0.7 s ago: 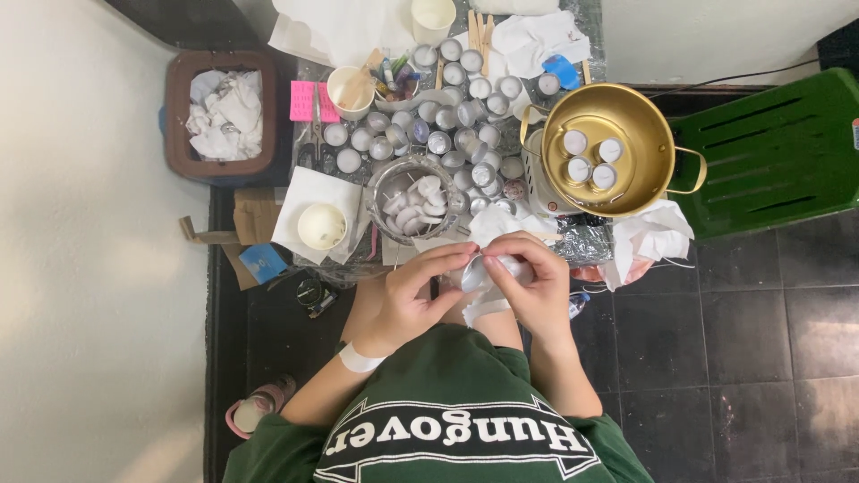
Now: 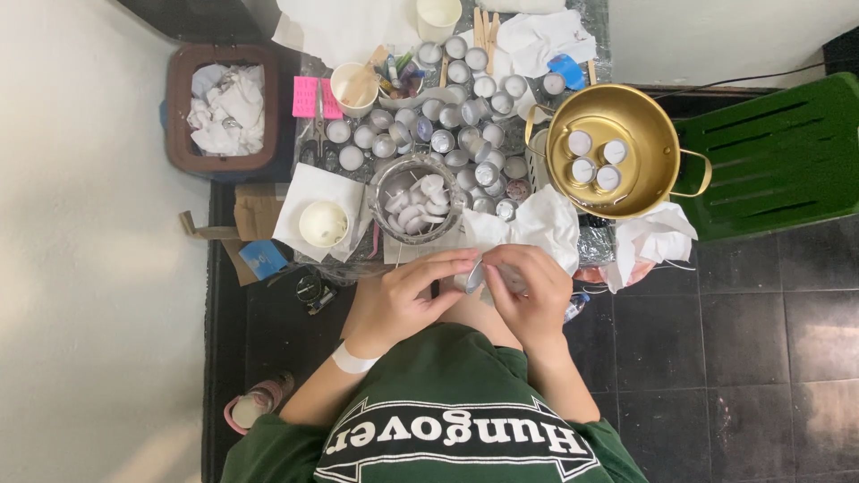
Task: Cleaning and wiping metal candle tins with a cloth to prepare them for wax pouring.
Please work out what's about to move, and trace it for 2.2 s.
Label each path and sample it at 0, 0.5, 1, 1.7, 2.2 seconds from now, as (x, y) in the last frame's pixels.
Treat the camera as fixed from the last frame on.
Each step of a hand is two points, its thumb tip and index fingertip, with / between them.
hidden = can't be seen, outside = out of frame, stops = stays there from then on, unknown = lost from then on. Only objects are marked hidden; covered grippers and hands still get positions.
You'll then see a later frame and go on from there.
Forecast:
small metal candle tin: (468, 275) (447, 258) (379, 233) (352, 172) hidden
white wiping cloth: (534, 231) (513, 226) (498, 211) (518, 284) (526, 264)
left hand: (465, 292)/(471, 261) (452, 277)/(445, 239) (390, 248)/(379, 229) (352, 186)/(348, 159) (353, 144)/(358, 138)
right hand: (487, 264)/(493, 257) (475, 244)/(481, 238) (426, 224)/(428, 210) (535, 297)/(538, 273) (557, 282)/(545, 272)

